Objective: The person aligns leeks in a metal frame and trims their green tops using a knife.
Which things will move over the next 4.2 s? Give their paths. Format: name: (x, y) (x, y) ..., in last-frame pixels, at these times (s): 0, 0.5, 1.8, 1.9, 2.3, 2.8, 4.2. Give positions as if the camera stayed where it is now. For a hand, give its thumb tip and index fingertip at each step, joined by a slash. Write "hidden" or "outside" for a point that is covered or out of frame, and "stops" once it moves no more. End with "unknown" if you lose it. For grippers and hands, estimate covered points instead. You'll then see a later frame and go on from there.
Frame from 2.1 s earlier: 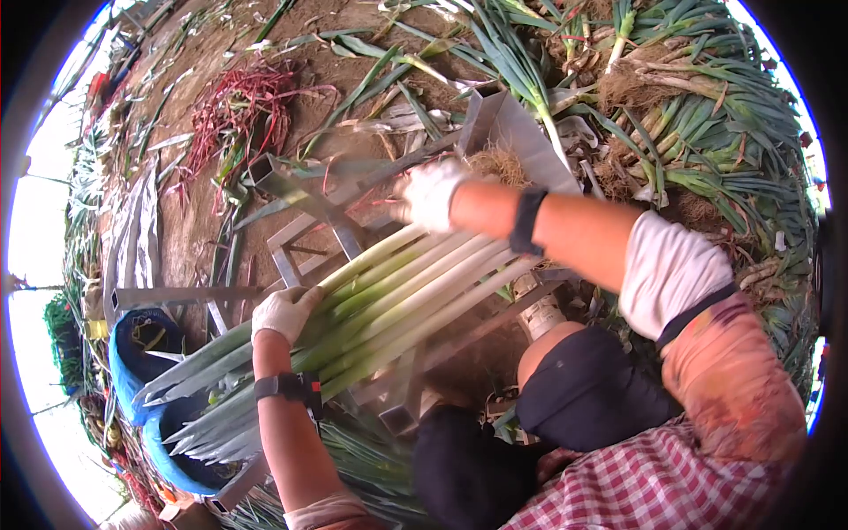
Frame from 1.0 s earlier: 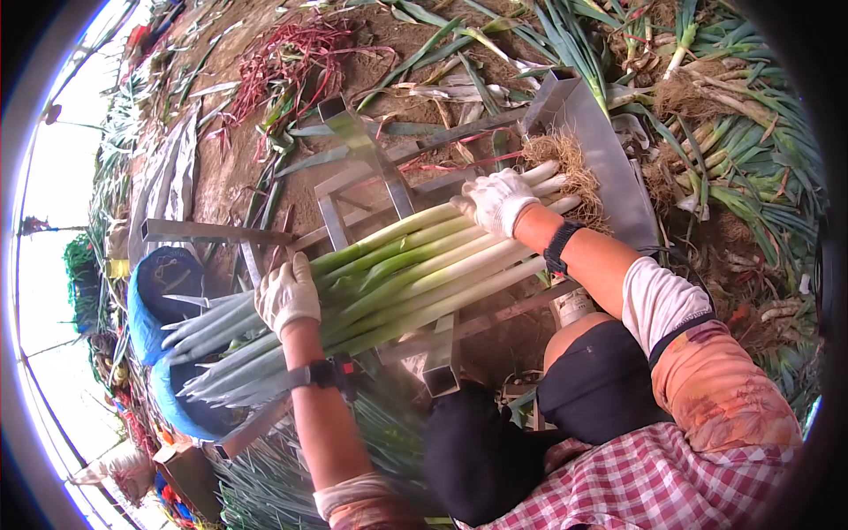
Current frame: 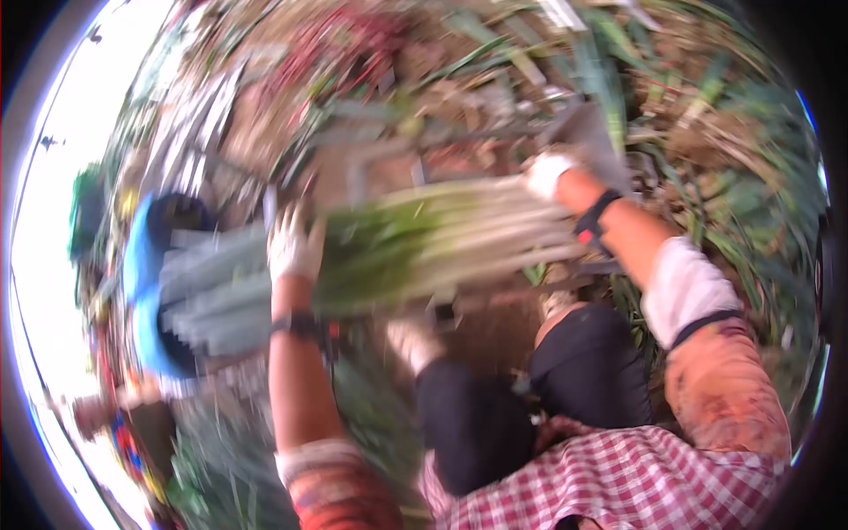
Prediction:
pair of long leeks: hidden hidden outside outside outside (301, 517) (309, 505)
left hand: (320, 220)/(303, 197) (365, 510)/(362, 505) outside outside outside (278, 492)/(285, 481) (301, 499)/(320, 476)
right hand: (527, 185)/(533, 179) (574, 176)/(565, 177) (539, 267)/(537, 242) (497, 350)/(498, 307) outside outside outside/(377, 528)

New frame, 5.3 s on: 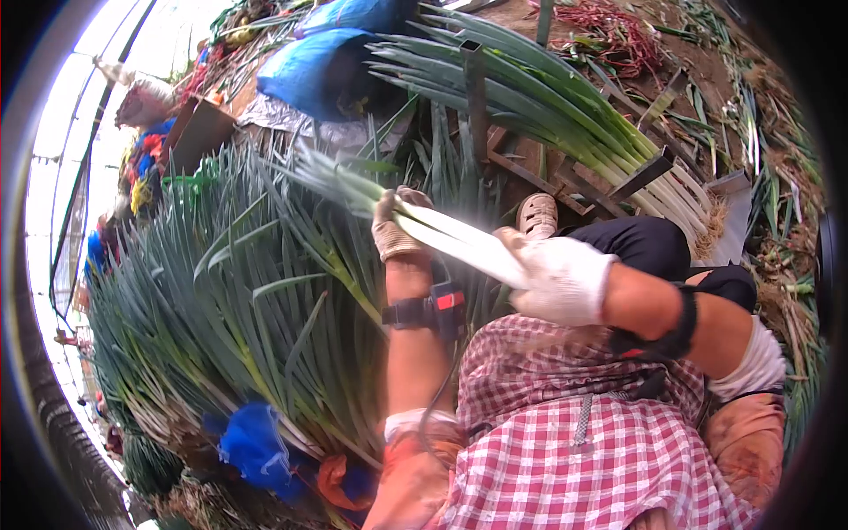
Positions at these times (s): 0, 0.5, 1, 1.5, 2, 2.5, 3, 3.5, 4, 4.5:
pair of long leeks: (411, 219) (646, 163) outside outside (695, 65) (721, 62) (723, 70) (691, 114) (690, 121) (686, 120)
left hand: (384, 191)/(396, 192) (307, 188)/(329, 125) outside outside (570, 84)/(579, 58) (601, 100)/(625, 54) (610, 42)/(623, 25) (616, 105)/(624, 97) (620, 112)/(622, 97) (644, 127)/(625, 105)
right hand: (521, 289)/(510, 245) (748, 349)/(724, 273) unknown

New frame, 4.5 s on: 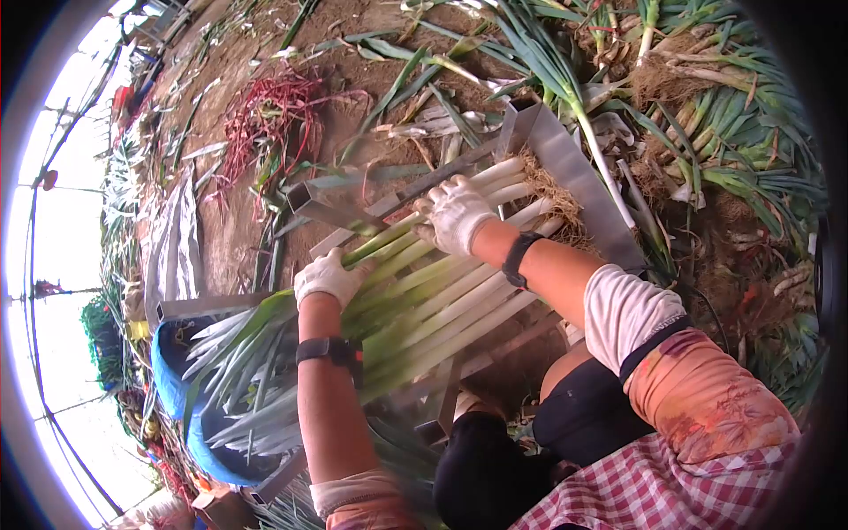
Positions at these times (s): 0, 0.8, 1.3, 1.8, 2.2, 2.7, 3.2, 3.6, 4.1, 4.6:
pair of long leeks: (378, 246) (366, 264) (361, 256) stops
thick leek: hidden hidden hidden hidden hidden (385, 278) (390, 274) (384, 282) (351, 313) (386, 334)
left hand: (375, 262)/(339, 255) (283, 293)/(275, 293) (353, 321)/(342, 303) (363, 322)/(354, 320) (361, 323)/(353, 319) (357, 322)/(351, 320) (358, 321)/(352, 318) (360, 323)/(337, 307) (340, 339)/(306, 311) (336, 374)/(301, 351)
right hand: (419, 230)/(424, 205) (425, 237)/(427, 211) (424, 238)/(428, 214) (421, 235)/(414, 212) (408, 259)/(401, 254) (421, 266)/(403, 257) (490, 257)/(452, 223) (490, 257)/(469, 235) (459, 305)/(440, 276) (605, 328)/(548, 248)

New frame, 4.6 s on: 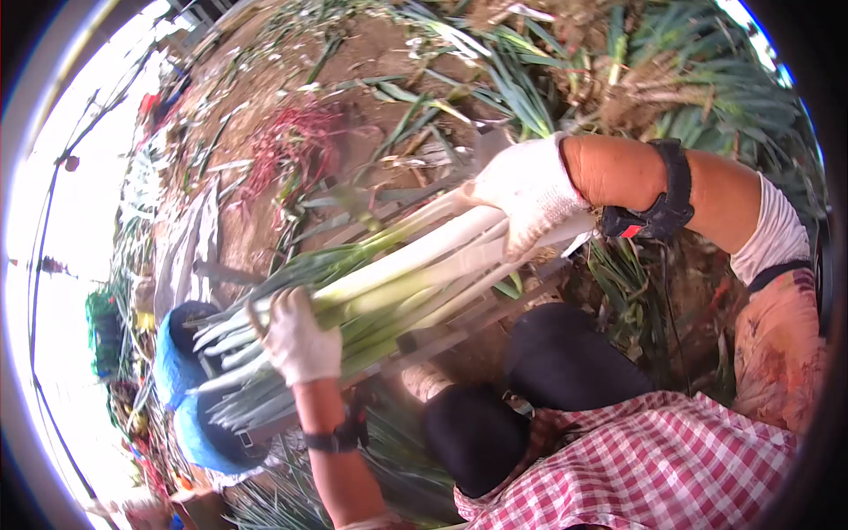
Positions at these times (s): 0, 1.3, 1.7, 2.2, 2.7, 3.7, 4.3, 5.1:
thick leek: (364, 285) (558, 167) stops
left hand: (323, 320)/(299, 294) (302, 332)/(289, 311) (346, 268)/(338, 240) (355, 279)/(350, 269) (350, 287)/(349, 282) stops
right hand: (510, 256)/(471, 209) (637, 228)/(640, 225) (543, 122)/(533, 109) (398, 235)/(398, 228) (425, 251)/(431, 241) (456, 248)/(452, 242) (429, 250)/(437, 243) (422, 264)/(419, 257)

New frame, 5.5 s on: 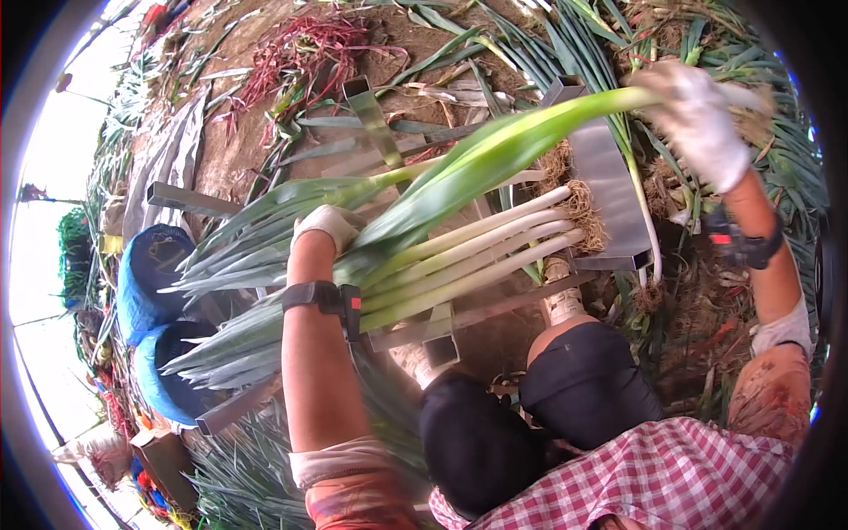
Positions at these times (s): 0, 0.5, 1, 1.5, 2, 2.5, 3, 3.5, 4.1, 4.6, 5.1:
pair of long leeks: (378, 182) (378, 182) (378, 182) (378, 182) (378, 182) (386, 224) (388, 231) (367, 241) hidden hidden hidden
leek with dark leaves: (530, 130) (722, 186) (678, 165) stops
slender leek: hidden hidden hidden hidden hidden hidden hidden hidden (373, 515) (373, 515) (355, 513)
bundle of aligned leeks: (391, 285) (391, 285) (391, 285) (408, 275) (402, 275) (406, 272) (402, 274) (372, 285) (350, 270) stops
left hand: (358, 236)/(363, 224) (369, 259)/(383, 239) (369, 257)/(385, 244) (395, 258)/(380, 237) (406, 262)/(389, 242) (405, 260)/(386, 242) (371, 237)/(350, 222) (299, 251)/(291, 255) (304, 397)/(290, 375) (437, 511)/(425, 512) (401, 491)/(391, 497)
right hand: (651, 97)/(635, 75) (725, 226)/(738, 209) (569, 265)/(550, 234) (488, 219)/(494, 212) (463, 199)/(464, 175) (450, 214)/(441, 200) (450, 226)/(449, 214) (455, 229)/(454, 212) (458, 217)/(452, 195) (481, 191)/(472, 163) (483, 216)/(469, 204)

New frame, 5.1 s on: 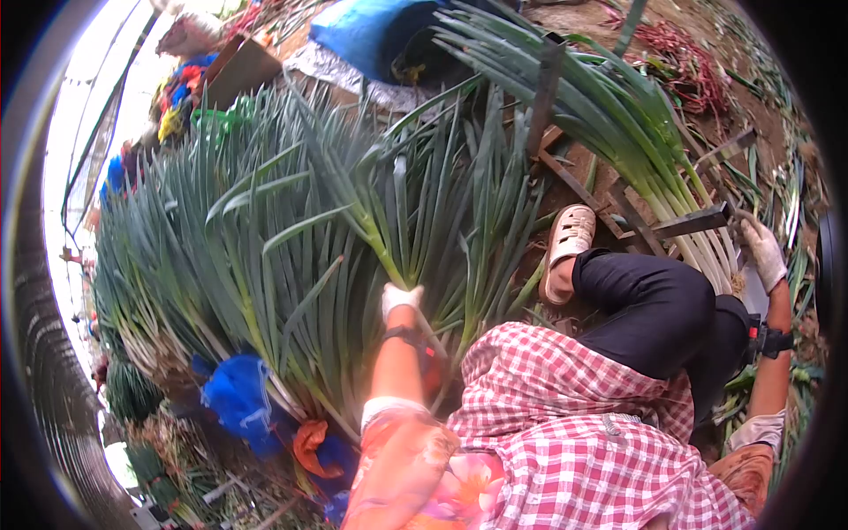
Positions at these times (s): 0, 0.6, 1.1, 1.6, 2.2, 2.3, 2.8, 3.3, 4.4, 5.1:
slender leek: (380, 249) (388, 77) hidden hidden (694, 151) (700, 160) (721, 177) (720, 176) (710, 172) (679, 131)
bundle of aligned leeks: (636, 139) (636, 139) (636, 139) (636, 139) (636, 139) (636, 139) (636, 139) (636, 139) (646, 192) (628, 168)
left hand: (417, 292)/(394, 286) (391, 71)/(397, 87) (704, 4)/outside (684, 148)/(674, 134) (676, 161)/(667, 151) (675, 161)/(664, 147) (673, 162)/(662, 149) (680, 164)/(675, 145) (683, 160)/(679, 154) (637, 90)/(608, 81)
right hand: (744, 222)/(736, 215) (758, 265)/(735, 198) unknown

